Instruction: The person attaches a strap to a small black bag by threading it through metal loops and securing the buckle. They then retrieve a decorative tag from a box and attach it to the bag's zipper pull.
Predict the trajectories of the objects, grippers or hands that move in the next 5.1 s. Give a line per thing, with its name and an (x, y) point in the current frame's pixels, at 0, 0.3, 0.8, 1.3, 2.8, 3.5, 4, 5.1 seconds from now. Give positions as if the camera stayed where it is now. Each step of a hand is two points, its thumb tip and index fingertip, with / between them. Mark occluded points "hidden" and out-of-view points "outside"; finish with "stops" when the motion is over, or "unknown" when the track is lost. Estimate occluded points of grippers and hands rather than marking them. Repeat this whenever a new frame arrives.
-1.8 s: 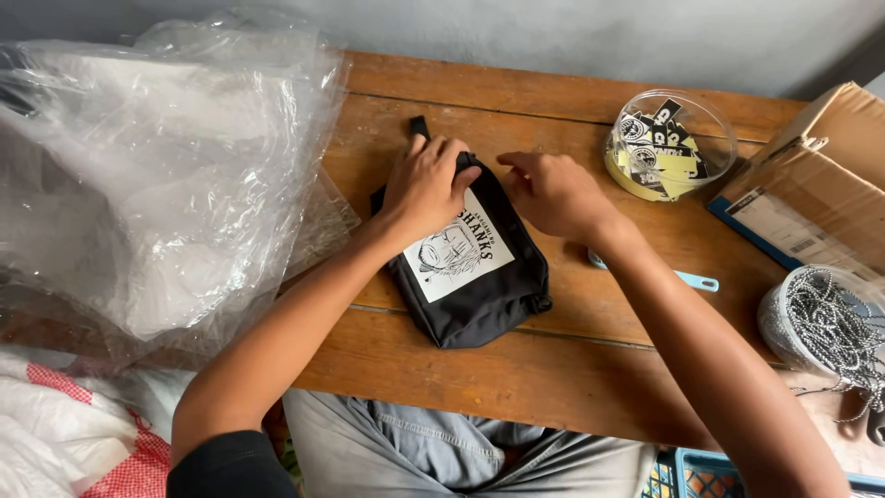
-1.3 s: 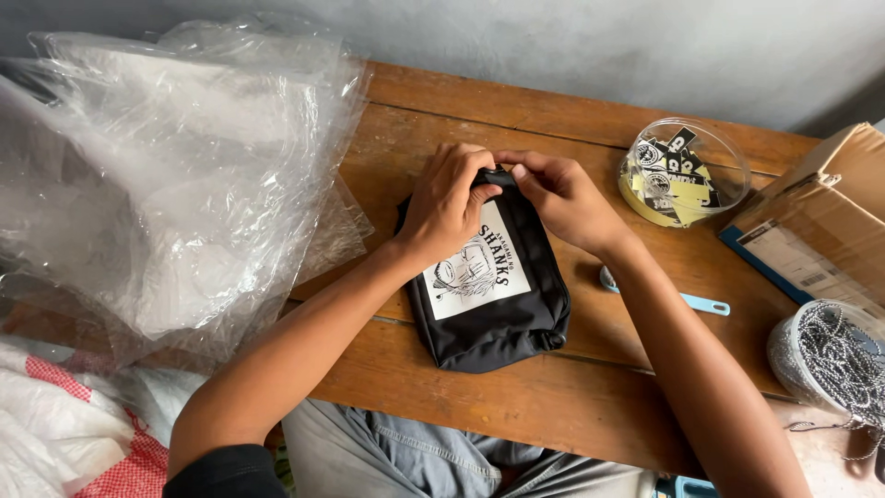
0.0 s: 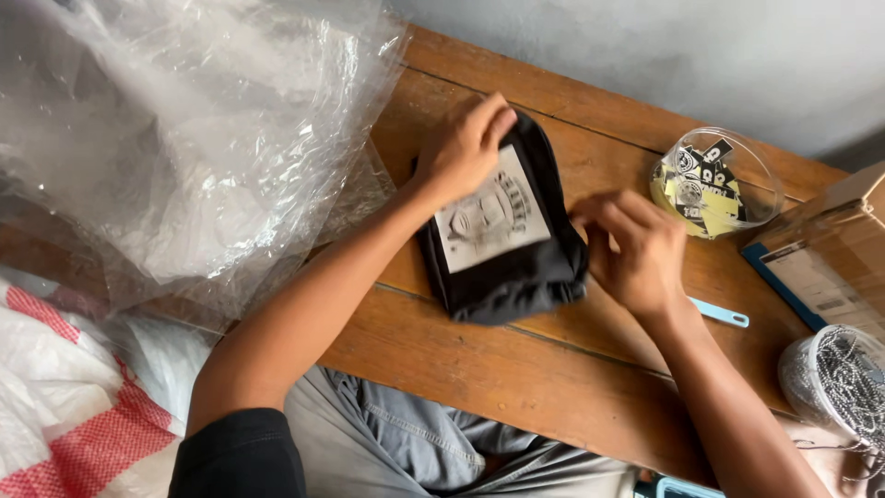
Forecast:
small black bag with white label: (501, 221) (502, 210) (593, 175) (623, 148) (588, 167) (537, 167) (533, 164) (551, 161)
black strap with clip hooks: hidden hidden hidden hidden hidden (610, 340) (591, 331) (605, 335)
left hand: (515, 114)/(508, 122) (501, 95)/(503, 103) (521, 131)/(496, 47) (523, 152)/(526, 127) (534, 141)/(525, 160) (488, 105)/(489, 92) (482, 101)/(467, 55) (580, 247)/(561, 226)
right hand: (582, 206)/(572, 222) (589, 287)/(585, 290) (591, 210)/(618, 138) (646, 172)/(707, 151) (580, 219)/(570, 177) (649, 370)/(602, 334) (566, 348)/(579, 288) (600, 219)/(599, 215)

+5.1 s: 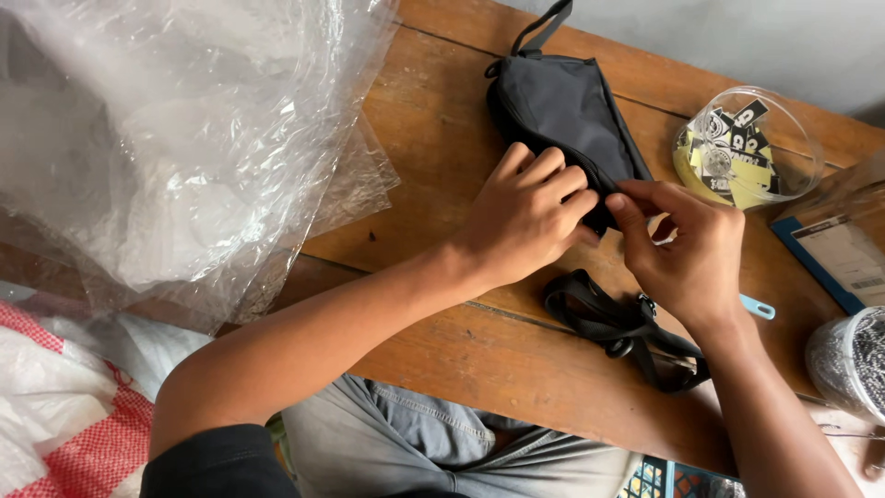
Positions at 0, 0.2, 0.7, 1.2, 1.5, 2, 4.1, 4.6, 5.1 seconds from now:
small black bag with white label: (564, 131) (576, 132) (593, 128) (607, 120) (616, 116) (626, 114) (594, 132) (594, 132) (566, 141)
black strap with clip hooks: (625, 332) (625, 332) (625, 332) (625, 332) (625, 332) (625, 332) (754, 252) (732, 295) (708, 376)
left hand: (595, 229)/(575, 207) (604, 230)/(573, 215) (594, 202)/(581, 208) (597, 196)/(587, 199) (598, 189)/(580, 195) (605, 191)/(592, 190) (600, 303)/(630, 281) (534, 257)/(560, 213) (552, 220)/(617, 245)
right hand: (619, 198)/(618, 193) (618, 206)/(620, 202) (576, 240)/(620, 196) (599, 222)/(618, 243) (608, 226)/(628, 248) (593, 257)/(640, 254) unknown

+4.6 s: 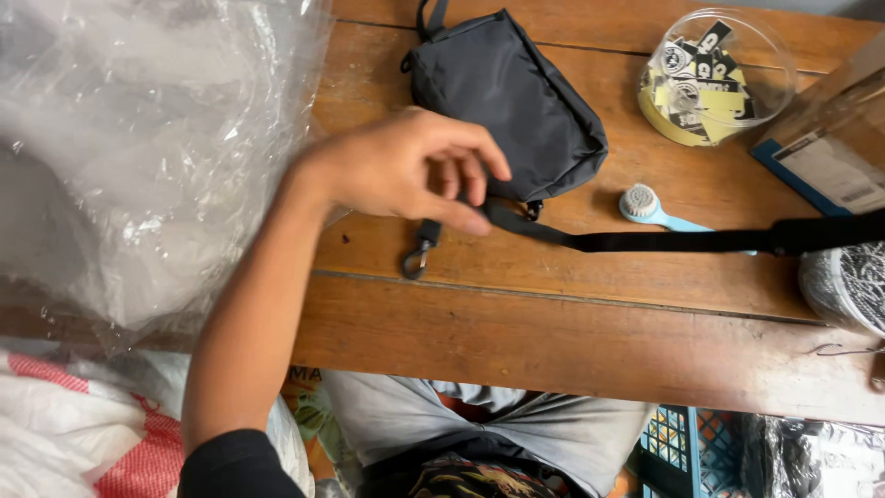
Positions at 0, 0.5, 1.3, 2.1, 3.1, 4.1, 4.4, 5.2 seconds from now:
small black bag with white label: (509, 105) (504, 111) (484, 117) (497, 128) (509, 141) (505, 154) stops
black strap with clip hooks: (678, 241) (677, 321) (733, 289) (741, 297) (733, 291) (722, 302) (720, 299) (683, 334)
left hand: (478, 237)/(503, 187) (513, 190)/(581, 204) (558, 198)/(556, 193) (570, 222)/(549, 221) (569, 204)/(550, 224) (559, 219)/(557, 227) (561, 220)/(561, 232) (556, 220)/(551, 229)

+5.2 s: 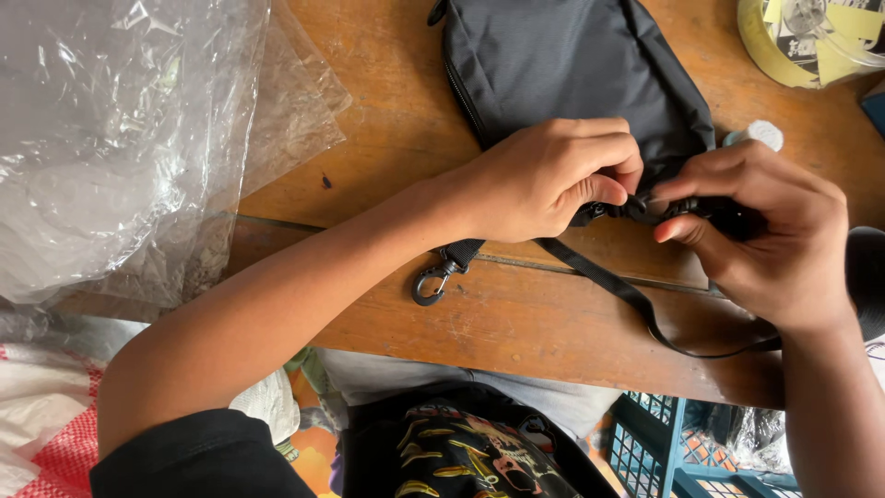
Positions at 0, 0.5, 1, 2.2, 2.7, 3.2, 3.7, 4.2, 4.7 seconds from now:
small black bag with white label: (574, 80) (591, 73) hidden (425, 90) (509, 170) (493, 158) (484, 155) (474, 158) (475, 162)
black strap with clip hooks: (761, 346) (747, 356) (760, 264) (715, 262) (760, 277) (709, 266) (690, 264) (666, 271) (657, 264)
left hand: (621, 183)/(615, 196) (515, 47)/(544, 26) unknown
right hand: (654, 224)/(664, 193) (640, 230)/(656, 202) (451, 308)/(421, 251) (792, 57)/outside (849, 72)/(788, 41) (695, 64)/(723, 4) (681, 78)/(698, 32) (663, 97)/(672, 70) (657, 96)/(680, 88)

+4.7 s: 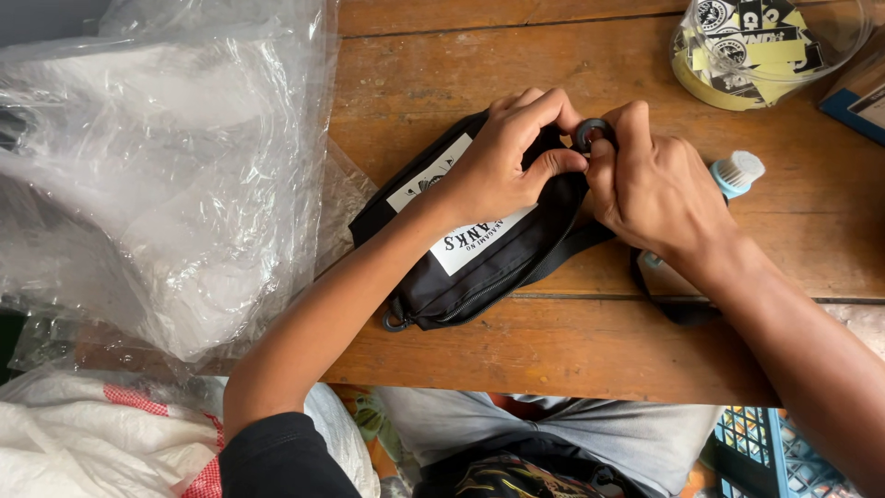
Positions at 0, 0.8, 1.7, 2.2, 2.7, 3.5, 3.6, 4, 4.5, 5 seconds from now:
small black bag with white label: (467, 221) (463, 221) (473, 222) (479, 220) (495, 204) (505, 210) (504, 210) (493, 210) (495, 225) (501, 227)
black strap with clip hooks: (643, 277) (660, 288) (630, 305) (631, 302) (641, 298) (656, 299) (656, 299) (635, 308) (627, 301) (627, 288)
left hand: (590, 157)/(572, 139) (576, 142)/(570, 152) (580, 134)/(559, 140) (584, 133)/(560, 156) (613, 146)/(620, 111) (603, 137)/(608, 117) (601, 135)/(609, 117) (594, 129)/(596, 149) (611, 139)/(612, 116) (617, 140)/(627, 126)
right hand: (600, 147)/(618, 137) (602, 151)/(632, 150) (612, 126)/(619, 143) (619, 133)/(619, 139) (649, 129)/(642, 137) (652, 117)/(641, 120) (647, 119)/(637, 121) (632, 133)/(629, 136) (631, 141)/(642, 147) (626, 145)/(639, 134)

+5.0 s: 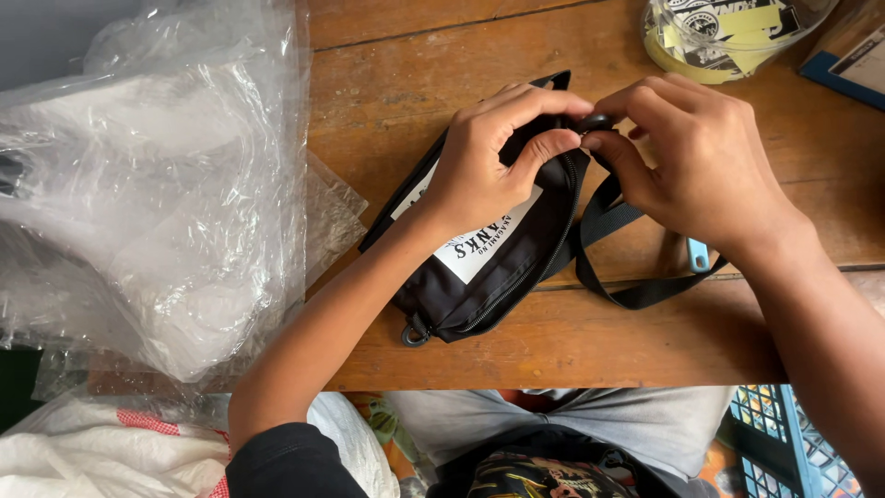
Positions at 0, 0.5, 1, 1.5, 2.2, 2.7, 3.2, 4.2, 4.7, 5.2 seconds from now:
small black bag with white label: (473, 228) (467, 230) (461, 238) (468, 230) (466, 231) (459, 220) (452, 212) (443, 213) (439, 210) (393, 184)
black strap with clip hooks: (608, 277) (609, 279) (603, 293) (589, 290) (589, 282) (591, 283) (588, 271) (584, 252) (617, 224) (582, 191)
left hand: (577, 132)/(587, 117) (568, 124)/(569, 123) (568, 135)/(570, 135) (565, 159)/(546, 112) (585, 161)/(560, 52) (573, 154)/(552, 44) (568, 150)/(565, 88) (563, 155)/(564, 130) (540, 133)/(568, 109) (478, 108)/(513, 68)
right hand: (594, 133)/(606, 121) (580, 131)/(602, 105) (589, 140)/(588, 138) (588, 141)/(587, 131) (597, 128)/(599, 122) (593, 135)/(585, 126) (597, 138)/(598, 125) (600, 140)/(614, 125) (677, 141)/(669, 135) (720, 164)/(727, 181)

